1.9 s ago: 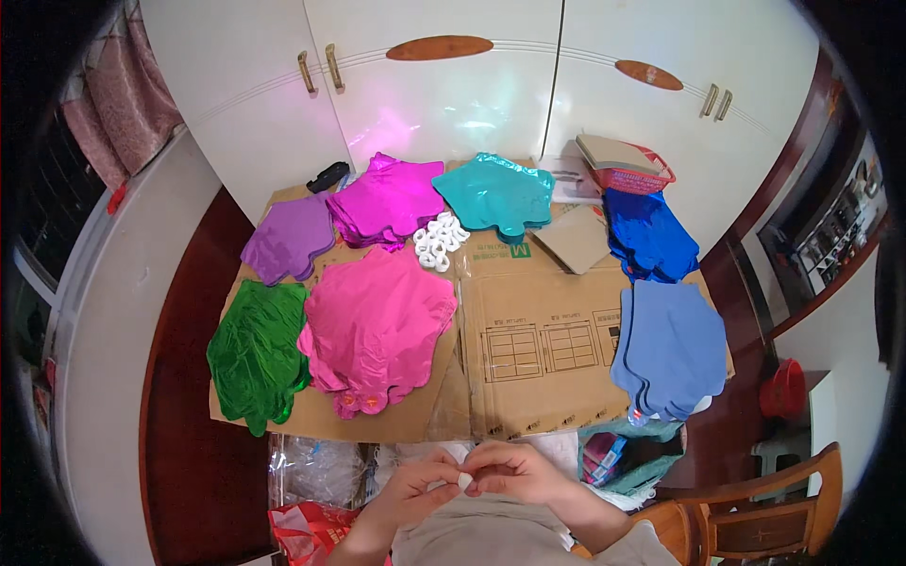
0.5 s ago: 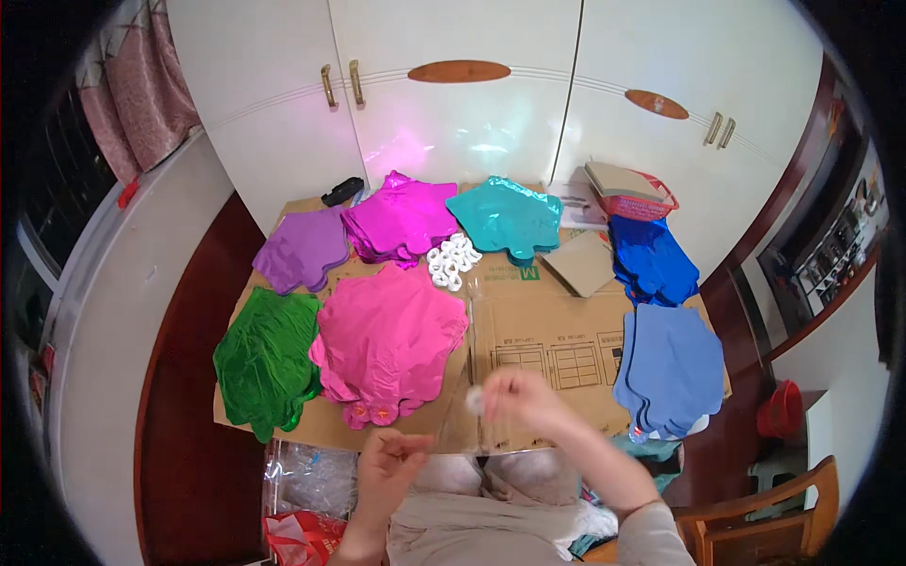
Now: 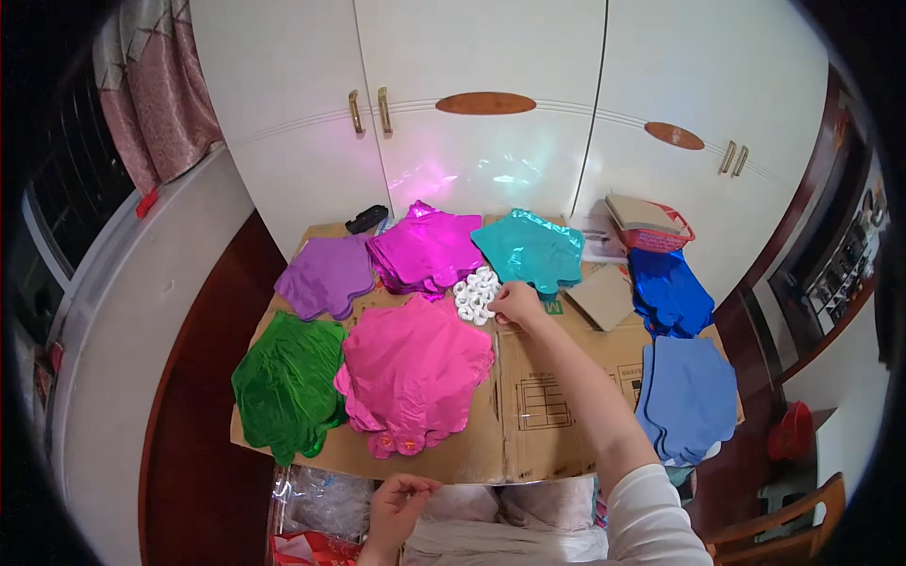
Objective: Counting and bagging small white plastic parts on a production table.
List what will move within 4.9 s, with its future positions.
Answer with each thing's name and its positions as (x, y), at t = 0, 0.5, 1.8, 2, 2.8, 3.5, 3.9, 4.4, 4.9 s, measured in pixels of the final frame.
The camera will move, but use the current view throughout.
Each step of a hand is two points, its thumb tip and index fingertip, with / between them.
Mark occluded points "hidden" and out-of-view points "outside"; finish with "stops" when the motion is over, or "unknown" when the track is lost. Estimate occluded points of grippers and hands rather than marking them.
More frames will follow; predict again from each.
white ribbon coil: hidden hidden (495, 518) (507, 514) (514, 521) (519, 526) (516, 523) (530, 503) (536, 515)
left hand: (426, 494)/(424, 486) (424, 521)/(431, 515) (488, 524)/(488, 518) (499, 526)/(500, 518) (492, 523)/(492, 516) (507, 528)/(507, 525) (498, 522)/(496, 519) (423, 512)/(423, 516) (336, 494)/(332, 499)
right hand: (492, 306)/(500, 306) (541, 461)/(521, 450) (508, 522)/(508, 517) (517, 517)/(513, 512) (546, 521)/(541, 519) (538, 526)/(537, 523) (538, 527)/(539, 523) (656, 474)/(652, 477) (774, 438)/(767, 445)

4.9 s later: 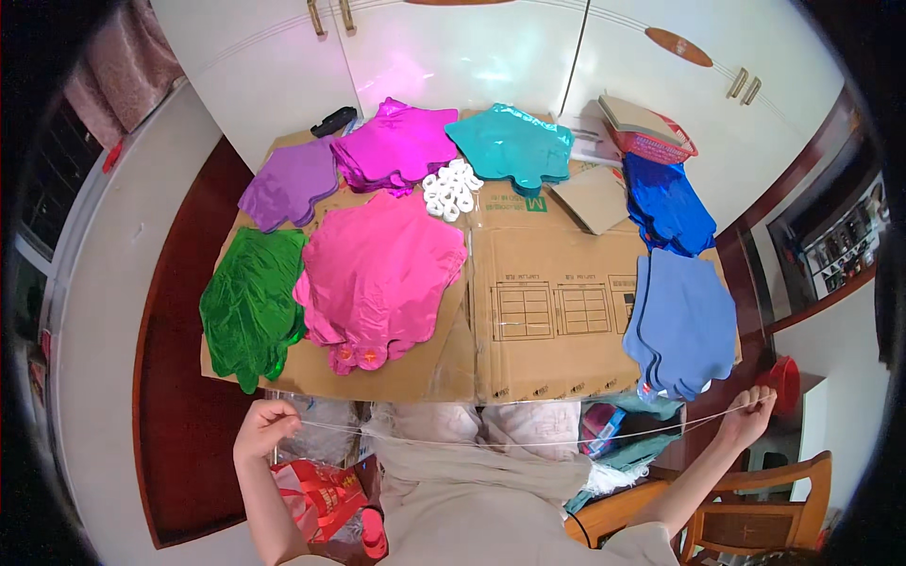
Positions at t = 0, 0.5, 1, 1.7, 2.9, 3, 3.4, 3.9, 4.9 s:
white ribbon coil: (510, 444) (495, 445) (465, 411) (435, 442) (388, 460) (384, 435) (369, 421) (376, 450) (177, 456)
left hand: (299, 421)/(295, 427) (440, 449)/(432, 434) (359, 408)/(366, 419) (436, 457)/(436, 450) (384, 467)/(391, 459) (375, 453)/(379, 442) (362, 437)/(369, 434) (365, 450)/(374, 446) (163, 463)/(170, 467)
right hand: (774, 389)/(766, 394) (530, 451)/(526, 349) (560, 393)/(549, 403) (471, 447)/(464, 445) (411, 458)/(409, 454) (405, 460)/(402, 456) (389, 457)/(387, 453) (389, 446)/(390, 442) (385, 443)/(381, 438)

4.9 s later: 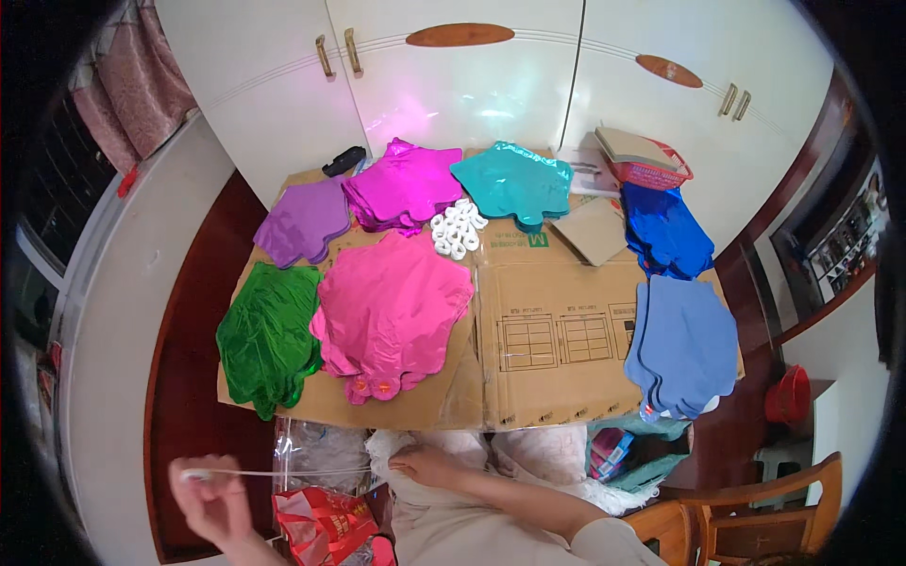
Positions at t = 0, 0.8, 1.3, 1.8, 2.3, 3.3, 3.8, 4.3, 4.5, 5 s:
white ribbon coil: (195, 474) (128, 465) (319, 456) (424, 480) (443, 473) (468, 483) (480, 483) (477, 475) (463, 459) (464, 474)
left hand: (185, 478)/(191, 483) (125, 471)/(136, 473) (322, 468)/(318, 457) (443, 483)/(443, 476) (441, 479)/(447, 474) (460, 501)/(470, 492) (466, 493)/(479, 489) (466, 478)/(473, 475) (457, 468)/(463, 462) (459, 482)/(466, 472)
right hand: (397, 470)/(393, 465) (613, 399)/(601, 398) (712, 434)/(720, 426) (494, 484)/(485, 479) (471, 474)/(465, 469) (484, 472)/(477, 465) (491, 463)/(483, 457) (495, 477)/(486, 474) (484, 481)/(473, 478) (479, 478)/(472, 475)

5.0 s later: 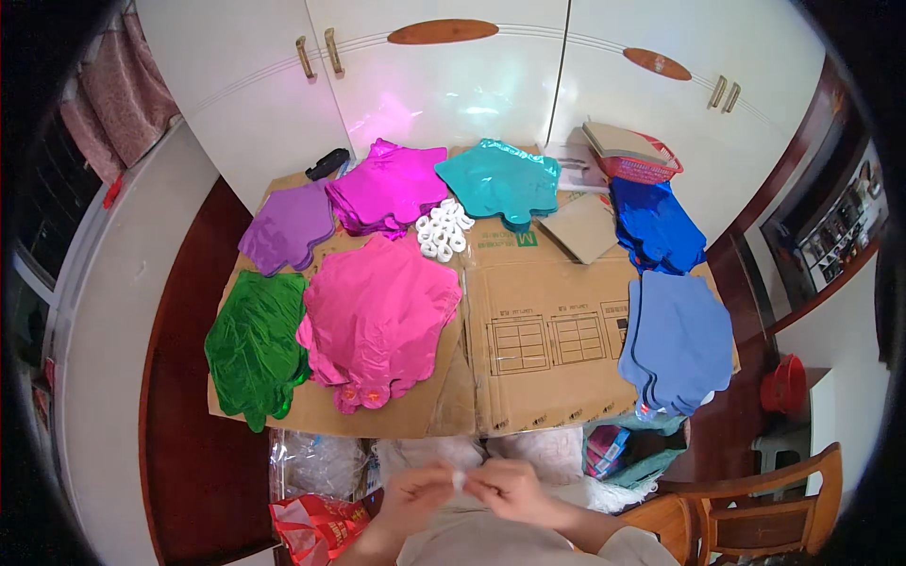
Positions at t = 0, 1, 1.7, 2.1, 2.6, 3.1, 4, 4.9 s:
white ribbon coil: (459, 481) (471, 475) (473, 488) (470, 488) (480, 250) (470, 232) stops
left hand: (454, 489)/(461, 479) (463, 487)/(472, 475) (464, 496)/(471, 488) (466, 496)/(457, 479) (408, 448)/(397, 443) (374, 468)/(368, 463) (407, 465)/(406, 456) (296, 471)/(291, 468)
right hand: (475, 484)/(468, 482) (479, 480)/(463, 453) (485, 497)/(475, 476) (478, 494)/(473, 482) (490, 258)/(493, 255) (488, 245)/(481, 234) (458, 475)/(453, 469) (585, 426)/(579, 432)

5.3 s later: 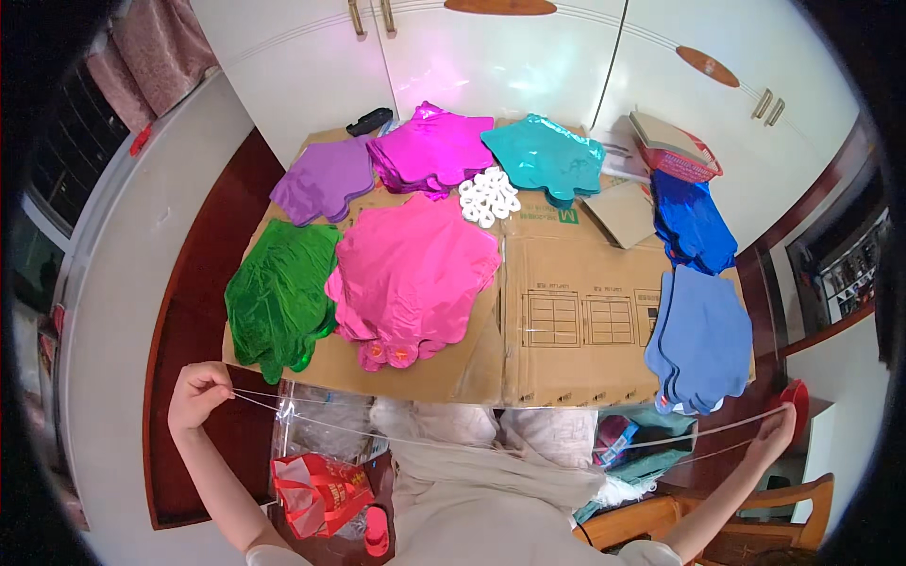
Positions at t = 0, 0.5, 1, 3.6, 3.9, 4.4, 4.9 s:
white ribbon coil: (481, 449) (501, 455) (440, 459) hidden (172, 389) (339, 437) (333, 464)
left hand: (230, 390)/(227, 394) (357, 449)/(354, 438) (418, 469)/(416, 468) unknown
right hand: (794, 407)/(787, 407) (670, 434)/(677, 413) (471, 463)/(461, 469) (539, 444)/(523, 441) (713, 404)/(720, 390) (386, 459)/(377, 453) (360, 432)/(356, 426)

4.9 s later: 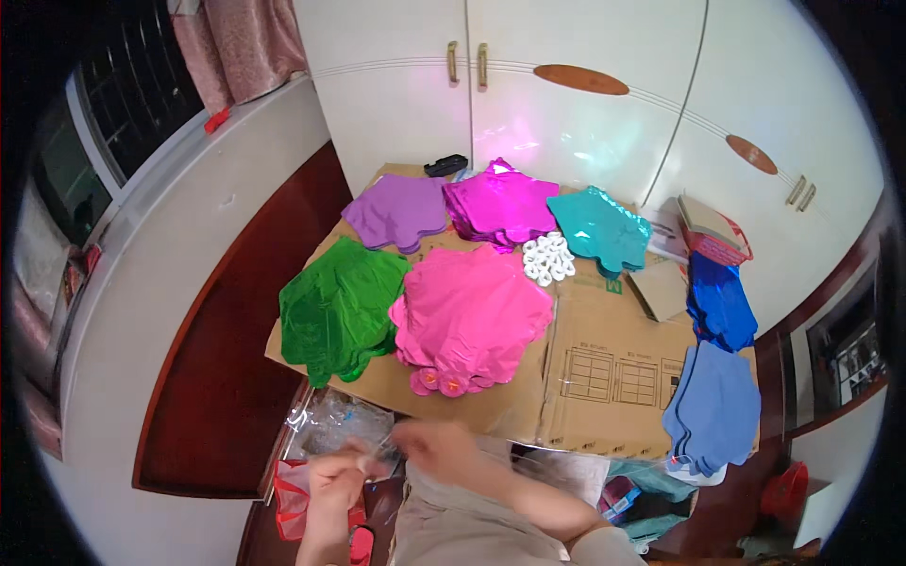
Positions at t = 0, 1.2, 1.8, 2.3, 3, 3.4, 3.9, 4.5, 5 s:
white ribbon coil: (371, 468) (347, 463) (295, 412) (327, 422) (500, 462) (565, 442) (558, 434) (550, 423) (544, 424)
left hand: (368, 464)/(376, 458) (334, 434)/(336, 441) (310, 436)/(310, 438) (318, 429)/(322, 433) (501, 472)/(513, 467) (546, 443)/(564, 437) (533, 434)/(556, 423) (536, 435)/(554, 424) (528, 437)/(548, 425)
right hand: (404, 445)/(400, 439) (372, 439)/(375, 438) (336, 461)/(336, 457) (360, 454)/(362, 447) (525, 467)/(518, 459) (575, 451)/(569, 441) (567, 432)/(565, 423) (561, 439)/(566, 429) (555, 441)/(559, 431)

